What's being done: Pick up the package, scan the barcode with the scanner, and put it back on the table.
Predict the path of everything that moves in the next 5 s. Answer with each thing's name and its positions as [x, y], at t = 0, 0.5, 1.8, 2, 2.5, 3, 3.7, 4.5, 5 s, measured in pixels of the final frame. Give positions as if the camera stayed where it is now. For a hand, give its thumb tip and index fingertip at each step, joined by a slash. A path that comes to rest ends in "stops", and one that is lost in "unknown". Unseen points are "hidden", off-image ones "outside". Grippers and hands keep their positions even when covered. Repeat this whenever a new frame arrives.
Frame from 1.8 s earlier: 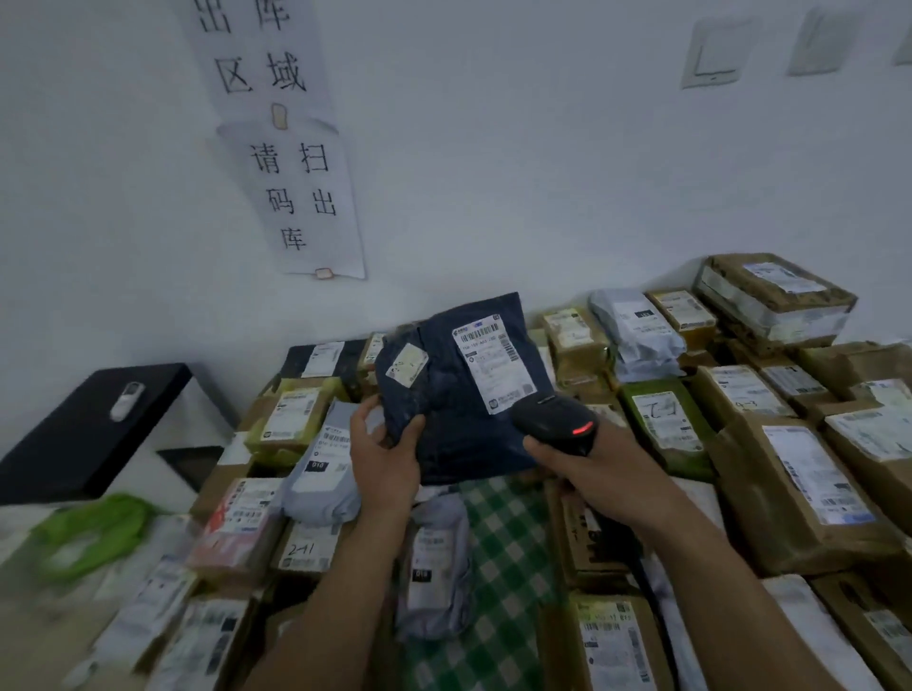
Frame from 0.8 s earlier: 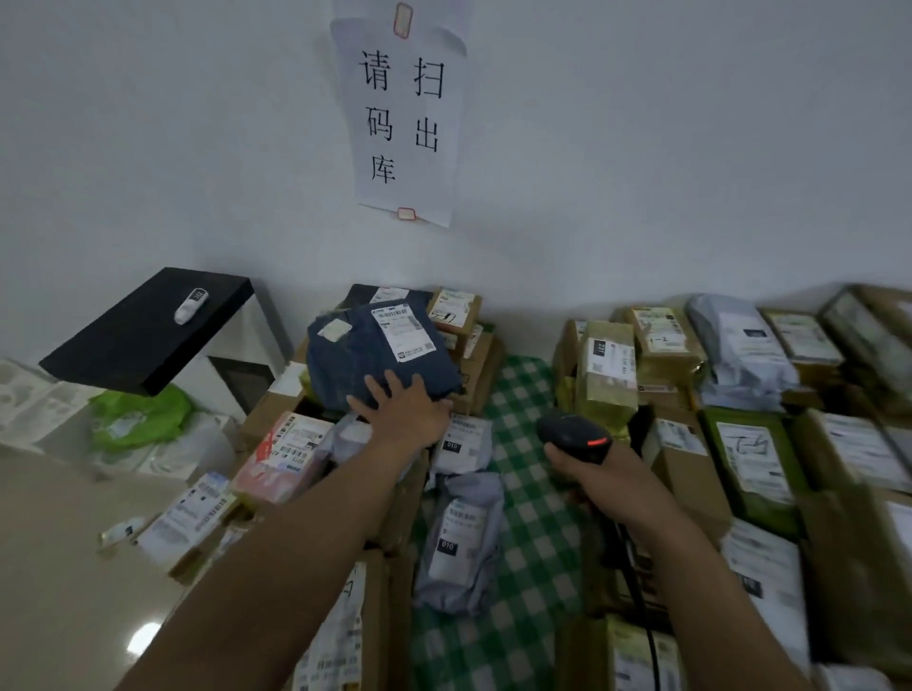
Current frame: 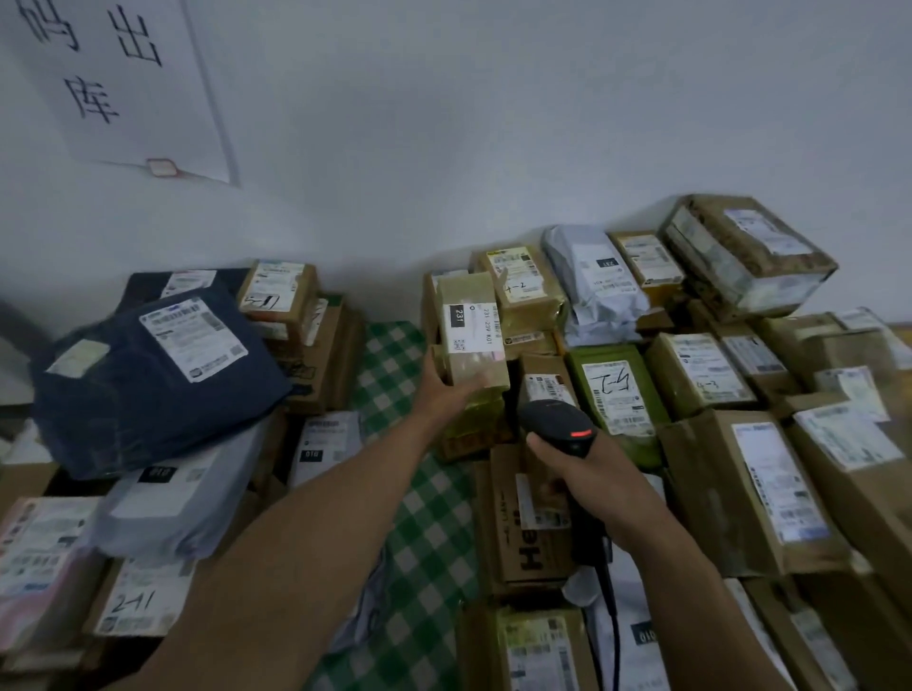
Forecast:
black handheld barcode scanner: [559, 429] [585, 450] [568, 590] [558, 583] [519, 624] outside outside outside outside
slim tan taped box: [470, 332] [493, 425] [424, 505] [422, 511] outside outside outside outside outside
yellow taped box marked 4-3: [539, 653] [539, 653] [539, 653] [539, 653] [539, 653] [539, 653] [539, 653] [539, 652] outside
left hand: [493, 376]/[441, 345] [481, 466]/[451, 415] [378, 476]/[358, 414] [373, 479]/[352, 416] [362, 622]/[363, 602] outside outside outside/[510, 661] outside/[523, 682]
right hand: [532, 433]/[535, 417] [553, 459]/[561, 430] [522, 634]/[523, 559] [514, 626]/[516, 551] [476, 665]/[475, 603] outside outside outside outside

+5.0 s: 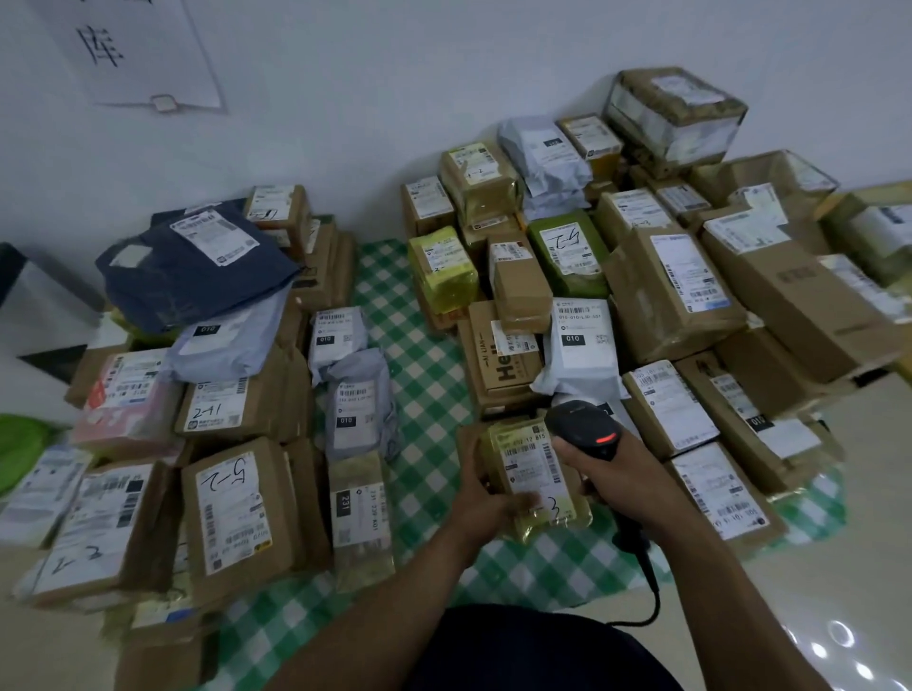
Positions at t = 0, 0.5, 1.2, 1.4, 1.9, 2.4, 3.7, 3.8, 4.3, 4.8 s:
black handheld barcode scanner: [584, 430] [559, 382] [487, 360] [484, 362] [479, 369] [435, 402] [576, 355] [578, 354] [582, 326] [552, 357]
yellow taped box marked 4-3: [534, 476] [487, 408] [406, 331] [403, 334] [395, 349] [352, 478] [337, 485] stops
long narrow brown box: [519, 282] [519, 282] [519, 282] [519, 282] [519, 282] [519, 282] [518, 282] [520, 279] [515, 299] [503, 325]
left hand: [544, 509]/[503, 443] [474, 428]/[428, 375] [416, 359]/[352, 310] [411, 363]/[346, 311] [400, 376]/[336, 325] [385, 469]/[306, 421] [526, 280]/[508, 300] [529, 288]/[510, 297] [526, 364]/[491, 317] [480, 362]/[465, 329]
right hand: [554, 440]/[561, 433] [529, 400]/[535, 366] [458, 373]/[464, 348] [457, 377]/[458, 352] [449, 386]/[450, 361] [408, 419]/[412, 407] [550, 357]/[549, 361] [553, 360]/[553, 363] [552, 328]/[578, 306] [522, 379]/[542, 339]

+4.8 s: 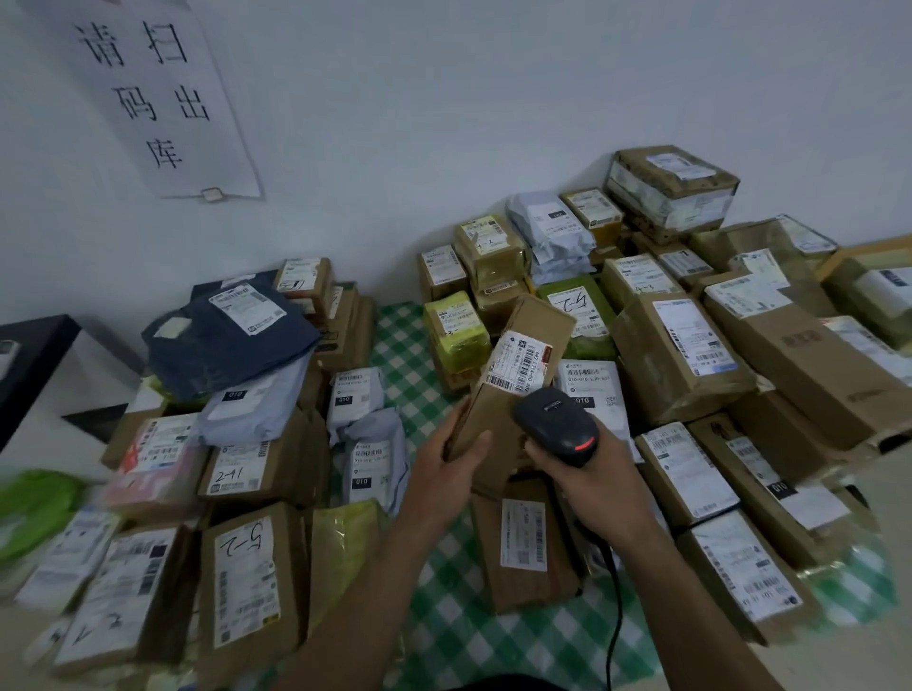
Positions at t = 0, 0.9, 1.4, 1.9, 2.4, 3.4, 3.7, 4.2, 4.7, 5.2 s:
black handheld barcode scanner: [557, 426] [541, 438] [522, 432] [492, 439] [478, 435] [580, 429] [583, 427] [534, 397] [485, 399] [467, 414]
long narrow brown box: [510, 392] [438, 383] [387, 389] [353, 421] [349, 421] [344, 446] stops
brown box with Hello lettering: [509, 399] [509, 399] [509, 399] [509, 399] [509, 399] [523, 395] [523, 392] [485, 388] [398, 375] [387, 376]
left hand: [488, 430]/[473, 397] [412, 411]/[409, 365] [377, 414]/[366, 373] [372, 430]/[339, 408] [377, 435]/[356, 398] [534, 434]/[520, 411] [513, 420]/[515, 395] [446, 408]/[445, 385] [370, 394]/[366, 360] [357, 392]/[353, 358]
right hand: [529, 448]/[547, 407] [517, 462]/[531, 425] [501, 459]/[512, 423] [478, 463]/[488, 457] [467, 459]/[477, 457] [556, 444]/[570, 440] [558, 444]/[571, 426] [506, 412]/[521, 388] [462, 426]/[474, 395] [442, 444]/[453, 398]

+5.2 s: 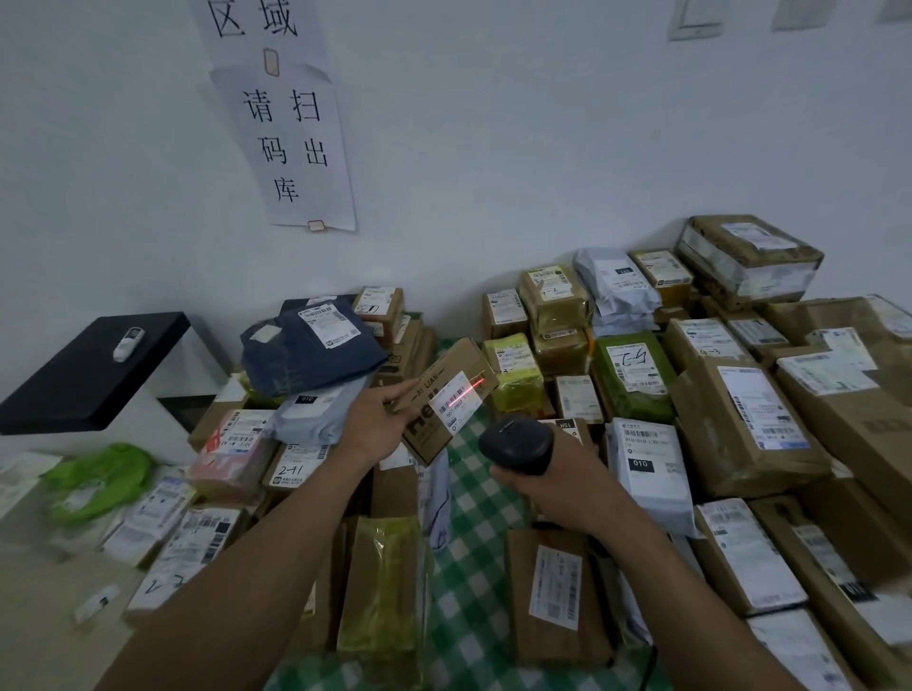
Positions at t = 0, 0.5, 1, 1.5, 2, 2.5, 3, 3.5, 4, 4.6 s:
black handheld barcode scanner: [517, 446] [507, 448] [492, 462] [451, 495] [432, 498] [435, 505] [579, 521] [605, 529] [584, 490] [554, 449]
brown box with Hello lettering: [446, 400] [434, 407] [387, 449] [366, 538] [319, 536] [275, 567] [302, 551] stops
flat brown box with white label: [557, 594] [557, 594] [557, 594] [557, 594] [557, 594] [557, 594] [552, 592] [555, 585] [494, 503] [460, 404]
left hand: [416, 412]/[416, 380] [406, 419]/[406, 390] [363, 481]/[353, 436] [351, 575]/[326, 517] [378, 545]/[294, 515] [315, 558]/[317, 529] [527, 576]/[519, 556] [552, 597]/[516, 557] [473, 520]/[442, 473] [441, 410]/[431, 363]
right hand: [490, 470]/[505, 430] [482, 471]/[498, 432] [470, 487]/[478, 459] [427, 526]/[433, 490] [413, 530]/[419, 514] [415, 535]/[420, 511] [552, 545]/[561, 517] [586, 554]/[587, 533] [563, 514]/[569, 482] [534, 478]/[544, 433]

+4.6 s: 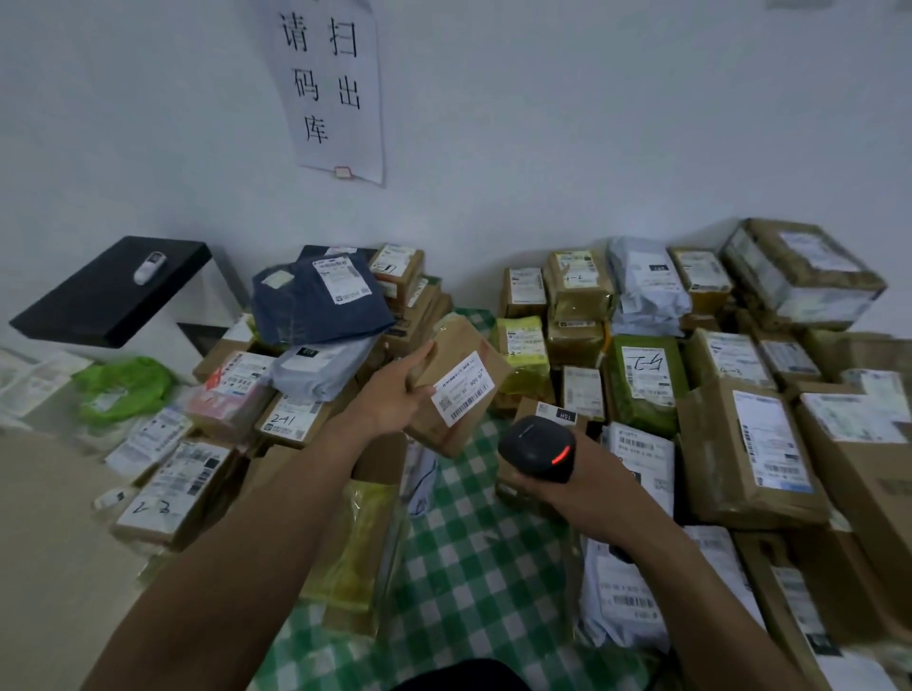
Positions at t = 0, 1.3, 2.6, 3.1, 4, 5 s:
black handheld barcode scanner: [537, 450] [534, 516] [607, 519] [609, 500] [583, 443] [562, 434]
flat brown box with white label: [455, 385] [476, 580] [444, 605] stops
brown box with 15H label: [549, 419] [549, 419] [545, 442] [554, 444] [519, 422] [476, 388]
left hand: [434, 388]/[432, 338] [458, 591]/[430, 547] [534, 468]/[525, 451] [552, 471]/[523, 452] [513, 464]/[467, 403] [479, 429]/[439, 362]
right hand: [510, 477]/[531, 431] [508, 542]/[519, 510] [573, 532]/[590, 514] [585, 517]/[601, 498] [551, 458]/[576, 425] [533, 447]/[542, 417]

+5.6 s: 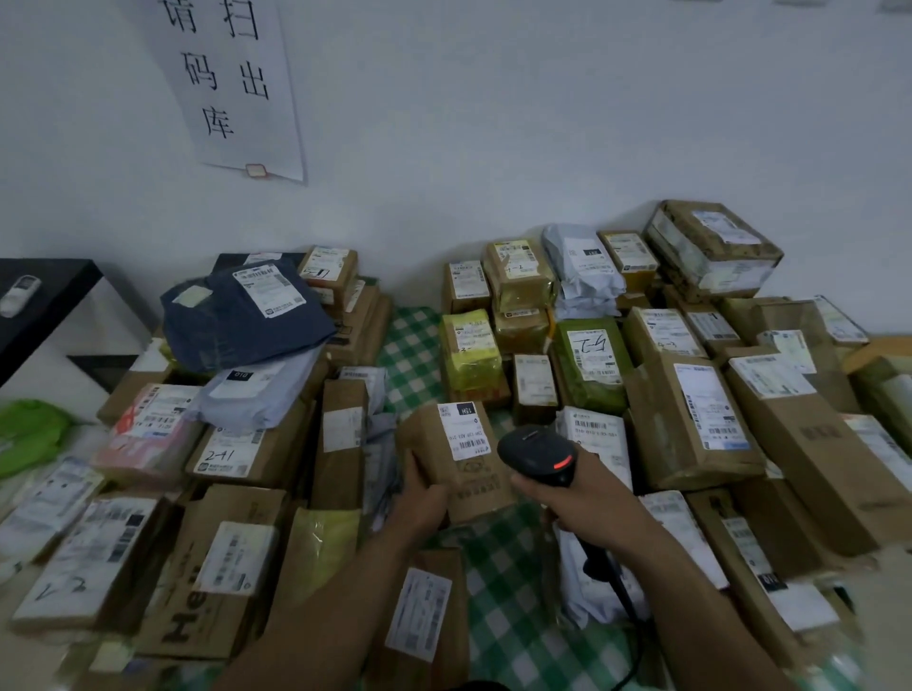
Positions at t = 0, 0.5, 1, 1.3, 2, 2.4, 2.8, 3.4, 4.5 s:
black handheld barcode scanner: [539, 456] [558, 466] [549, 473] [530, 414] [524, 358] [524, 357] [536, 348] [544, 380] [519, 386]
brown box with 15H label: [456, 459] [450, 467] [431, 477] [423, 480] [428, 487] stops
small bright yellow taped box: [470, 350] [470, 350] [470, 350] [470, 350] [468, 324] [470, 329] [482, 337] [466, 353] [439, 344]
left hand: [456, 485]/[423, 447] [474, 461]/[427, 435] [469, 497]/[424, 440] [481, 485]/[423, 430] [475, 356]/[450, 353] [491, 379]/[441, 343] [496, 392]/[448, 348] [479, 397]/[427, 338] [447, 388]/[400, 336]
right hand: [512, 474]/[520, 443] [534, 485]/[542, 467] [526, 487]/[534, 473] [509, 426]/[513, 412] [504, 363]/[507, 357] [505, 363]/[509, 358] [514, 356]/[525, 343] [514, 386]/[528, 366] [498, 393]/[503, 377]

